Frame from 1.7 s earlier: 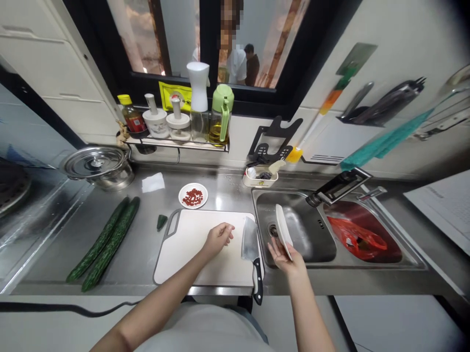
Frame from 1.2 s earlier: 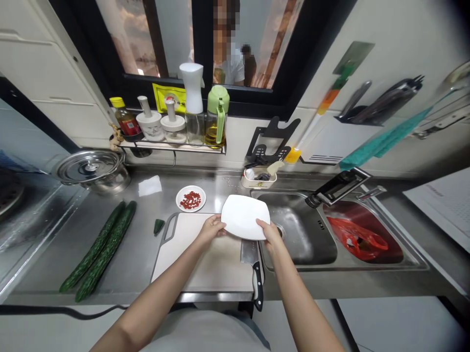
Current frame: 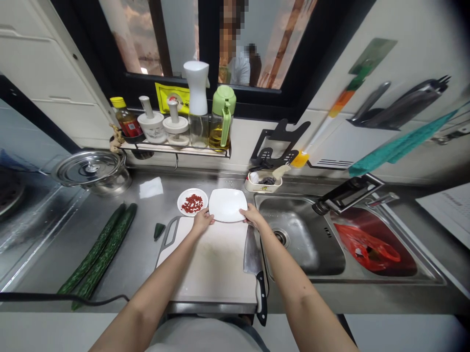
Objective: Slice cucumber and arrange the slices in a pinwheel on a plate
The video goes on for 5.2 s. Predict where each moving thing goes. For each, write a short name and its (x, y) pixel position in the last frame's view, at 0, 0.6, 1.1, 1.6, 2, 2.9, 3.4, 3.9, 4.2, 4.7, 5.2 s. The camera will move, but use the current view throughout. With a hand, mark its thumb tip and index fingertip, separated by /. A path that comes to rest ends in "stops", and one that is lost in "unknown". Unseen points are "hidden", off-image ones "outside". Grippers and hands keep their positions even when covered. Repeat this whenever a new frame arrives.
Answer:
black-handled kitchen knife: (254, 263) (254, 263) (254, 263) (254, 263) (254, 263) (253, 261) (253, 259) (253, 260) (256, 248) (218, 247) (206, 251)
short cucumber end piece: (159, 230) (159, 230) (159, 230) (159, 230) (159, 230) (158, 229) (159, 225) (194, 245) (199, 250) stops
left hand: (217, 215)/(214, 212) (215, 218)/(215, 212) (213, 217)/(213, 217) (212, 219)/(209, 213) (201, 229)/(199, 223) (162, 231)/(153, 225) (164, 227)/(158, 222) (192, 245)/(192, 238) (195, 250)/(199, 244) stops
right hand: (239, 210)/(240, 207) (238, 211)/(240, 208) (237, 211)/(241, 210) (240, 208)/(248, 205) (249, 231)/(249, 229) (255, 263)/(261, 258) (254, 262)/(261, 258) (254, 258)/(258, 261) (254, 248)/(255, 249) (223, 258)/(224, 256) (213, 263)/(213, 260)

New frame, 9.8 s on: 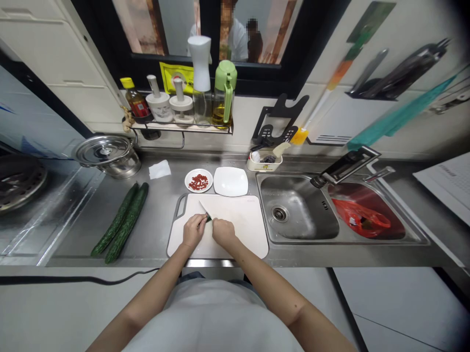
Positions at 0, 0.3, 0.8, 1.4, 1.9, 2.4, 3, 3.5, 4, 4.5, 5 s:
black-handled kitchen knife: (209, 215) (213, 222) (208, 213) (216, 223) (221, 223) (228, 219) (230, 222) (237, 220) (238, 218) (235, 215) (220, 220)
thin cucumber slice: hidden hidden hidden hidden hidden (221, 213) (216, 210) (193, 202) stops
left hand: (205, 219)/(208, 217) (205, 219)/(208, 217) (205, 219)/(208, 217) (204, 219)/(207, 215) (198, 216)/(199, 213) (197, 205)/(197, 199) (213, 208)/(213, 207) (190, 200)/(190, 199) (190, 197)/(191, 196) (193, 203)/(194, 202) (205, 220)/(208, 216)
right hand: (218, 225)/(215, 225) (222, 232)/(220, 233) (215, 222)/(212, 222) (224, 234)/(222, 234) (229, 231)/(230, 232) (239, 228)/(236, 217) (242, 226)/(238, 216) (247, 229)/(247, 217) (247, 228)/(247, 224) (240, 224)/(240, 229) (227, 228)/(227, 227)

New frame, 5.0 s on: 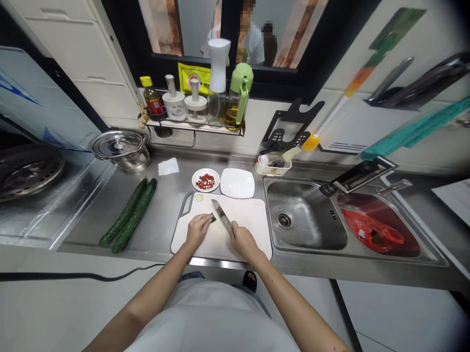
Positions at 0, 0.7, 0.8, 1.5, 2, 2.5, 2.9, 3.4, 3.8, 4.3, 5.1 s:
black-handled kitchen knife: (225, 221) (220, 221) (220, 220) (222, 226) (216, 216) (218, 220) (214, 214) (215, 216) (219, 221) stops
right hand: (232, 230)/(232, 229) (228, 231)/(226, 229) (228, 231)/(225, 230) (234, 240)/(228, 235) (226, 228)/(221, 223) (229, 231)/(223, 227) (225, 225)/(219, 220) (226, 228)/(220, 224) (228, 233)/(224, 230) stops

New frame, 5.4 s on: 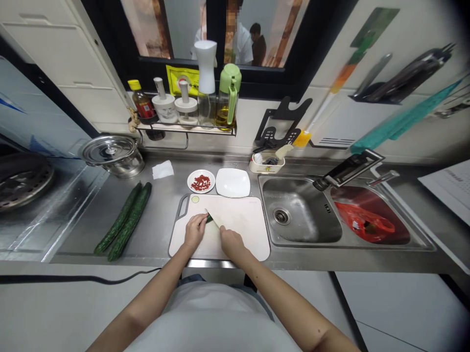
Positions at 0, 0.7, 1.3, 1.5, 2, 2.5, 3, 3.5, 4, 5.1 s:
black-handled kitchen knife: (217, 224) (212, 218) (217, 223) (218, 225) (219, 227) (221, 228) (227, 223) (231, 222) (231, 222) (234, 228)
left hand: (205, 219)/(209, 215) (205, 219)/(209, 215) (205, 219)/(208, 216) (205, 219)/(208, 215) (205, 219)/(209, 215) (209, 223)/(209, 218) (207, 224)/(207, 217) (205, 221)/(205, 216) (204, 220)/(205, 216) (223, 216)/(222, 212)
right hand: (226, 235)/(222, 233) (222, 229)/(217, 226) (225, 237)/(221, 234) (227, 240)/(222, 236) (228, 242)/(224, 238) (231, 240)/(227, 236) (239, 237)/(235, 235) (245, 235)/(239, 232) (245, 235)/(238, 232) (241, 234)/(236, 226)

